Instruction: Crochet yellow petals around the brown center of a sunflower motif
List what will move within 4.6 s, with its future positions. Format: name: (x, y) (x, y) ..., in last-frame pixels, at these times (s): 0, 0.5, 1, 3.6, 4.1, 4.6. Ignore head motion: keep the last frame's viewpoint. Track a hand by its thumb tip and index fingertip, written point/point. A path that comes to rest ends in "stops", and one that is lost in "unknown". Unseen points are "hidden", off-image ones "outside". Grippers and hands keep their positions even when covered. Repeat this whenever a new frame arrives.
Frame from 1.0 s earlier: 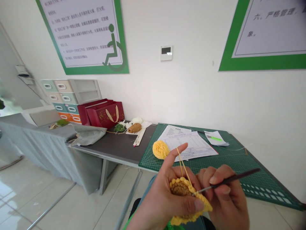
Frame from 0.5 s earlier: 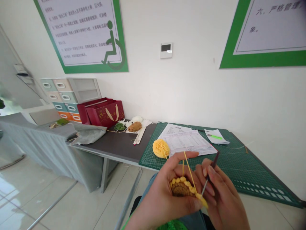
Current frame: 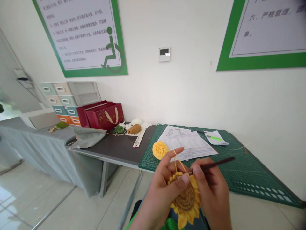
crocheted sunflower motif: (185, 197) (181, 183) (182, 182) (173, 171) (173, 168) (173, 162)
dark-handled crochet hook: (211, 165) (190, 152) (184, 149) (168, 142) (168, 142) (165, 137)
left hand: (193, 178)/(181, 149) (180, 164)/(169, 146) (176, 162)/(165, 147) (169, 158)/(158, 146) (168, 155)/(157, 146) (168, 151)/(156, 143)
right hand: (193, 167)/(193, 170) (184, 164)/(186, 174) (184, 162)/(183, 168) (203, 166)/(203, 156) (186, 153)/(178, 157) (183, 156)/(179, 158)

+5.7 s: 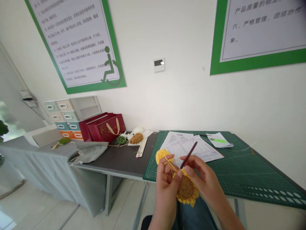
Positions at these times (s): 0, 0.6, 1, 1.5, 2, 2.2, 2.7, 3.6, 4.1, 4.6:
crocheted sunflower motif: (186, 188) (187, 200) (187, 153) (183, 122) (179, 112) (180, 112) (177, 116) (179, 114) (180, 113) (176, 113)
dark-handled crochet hook: (188, 157) (208, 173) (204, 132) (197, 105) (190, 97) (190, 99) (187, 101) (189, 99) (191, 99) (187, 99)
left hand: (181, 170)/(170, 157) (181, 174)/(175, 158) (181, 135)/(181, 124) (184, 115)/(183, 98) (177, 103)/(174, 91) (174, 104)/(171, 94) (166, 100)/(164, 91) (175, 106)/(172, 95) (174, 108)/(173, 95) (177, 104)/(171, 93)
right hand: (185, 167)/(184, 161) (193, 174)/(193, 175) (191, 135)/(191, 136) (186, 109)/(187, 110) (182, 100)/(183, 101) (183, 100)/(184, 102) (180, 104)/(180, 104) (182, 101)/(183, 103) (183, 101)/(183, 103) (180, 103)/(179, 101)

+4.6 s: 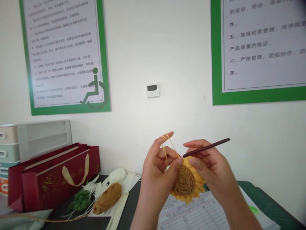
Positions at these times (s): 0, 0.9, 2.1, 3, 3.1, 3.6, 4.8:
crocheted sunflower motif: (185, 180) (185, 181) (161, 177) (172, 163) (171, 162) (169, 158) (122, 150)
dark-handled crochet hook: (203, 149) (193, 142) (134, 179) (181, 136) (179, 134) (171, 132) (115, 134)
left hand: (184, 158)/(173, 134) (181, 155)/(171, 135) (155, 152)/(144, 136) (165, 146)/(150, 135) (164, 146)/(149, 135) (161, 147)/(147, 137) (102, 148)/(102, 146)
right hand: (190, 155)/(187, 148) (184, 152)/(185, 161) (174, 188)/(167, 197) (179, 150)/(179, 153) (178, 151)/(180, 157) (175, 155)/(178, 159) (200, 164)/(200, 168)

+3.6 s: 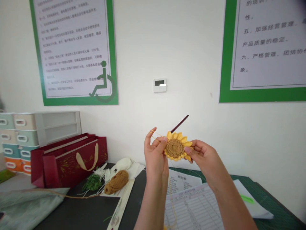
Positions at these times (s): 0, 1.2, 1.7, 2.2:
crocheted sunflower motif: (176, 148) (130, 140) (130, 139) (127, 140)
dark-handled crochet hook: (178, 125) (124, 125) (124, 122) (120, 121)
thin clear wire: hidden (169, 154) (181, 151) (179, 151)
left hand: (169, 137)/(155, 129) (113, 137)/(113, 135) (110, 136)/(110, 134) (108, 136)/(108, 133)
right hand: (183, 145)/(184, 150) (203, 156)/(203, 160) (226, 156)/(226, 160) (221, 155)/(220, 160)

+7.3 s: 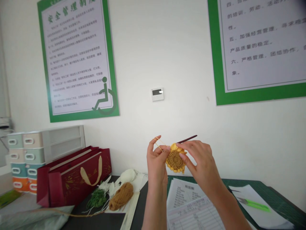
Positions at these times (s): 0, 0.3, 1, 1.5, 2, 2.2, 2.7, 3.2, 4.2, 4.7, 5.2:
crocheted sunflower motif: (176, 159) (174, 157) (164, 151) (163, 150) (162, 150) (161, 149) (161, 150) (168, 157) (172, 159) (176, 160) (173, 159)
dark-handled crochet hook: (185, 140) (180, 137) (167, 132) (165, 131) (164, 130) (163, 130) (163, 131) (174, 136) (183, 143) (189, 145) (185, 143)
thin clear wire: hidden hidden (191, 164) (193, 161) (193, 156) (196, 154) (195, 160) (193, 179) hidden hidden (193, 166)
left hand: (172, 146)/(160, 137) (166, 144)/(157, 137) (150, 139)/(149, 137) (157, 144)/(148, 139) (155, 143)/(147, 139) (154, 143)/(146, 139) (154, 144)/(147, 138) (155, 141)/(155, 137) (164, 146)/(149, 135) (173, 150)/(162, 139) (168, 150)/(157, 140)
right hand: (181, 153)/(175, 146) (187, 149)/(183, 144) (206, 161)/(208, 169) (213, 163)/(218, 170) (217, 157)/(217, 160) (222, 152)/(222, 154) (218, 154)/(215, 152) (207, 162)/(201, 165) (194, 156)/(188, 157) (195, 157)/(192, 159) (199, 157)/(197, 159)

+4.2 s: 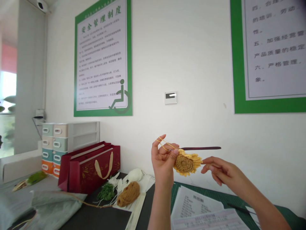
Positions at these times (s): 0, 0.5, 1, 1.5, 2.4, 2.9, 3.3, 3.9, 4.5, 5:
crocheted sunflower motif: (185, 164) (191, 165) (188, 163) (183, 161) (176, 157) (180, 161) (193, 170) (175, 196) (185, 202) (151, 185)
dark-handled crochet hook: (199, 148) (206, 151) (201, 148) (196, 145) (185, 140) (193, 147) (214, 160) (168, 199) (180, 203) (118, 188)
thin clear wire: hidden hidden (207, 174) (203, 168) (199, 162) (184, 179) (176, 164) (162, 140) (172, 135) (174, 172)
left hand: (178, 149)/(164, 137) (187, 154)/(177, 142) (183, 153)/(172, 142) (177, 150)/(163, 140) (168, 146)/(153, 137) (173, 148)/(159, 137) (187, 157)/(172, 142) (158, 174)/(146, 147) (170, 177)/(158, 149) (149, 153)/(139, 146)
right hand: (208, 164)/(200, 164) (208, 165)/(204, 167) (213, 166)/(210, 168) (216, 166)/(211, 169) (215, 169)/(211, 174) (203, 182)/(195, 159) (192, 173)/(192, 181) (182, 189)/(174, 168) (175, 175)/(179, 182) (180, 174)/(182, 183)

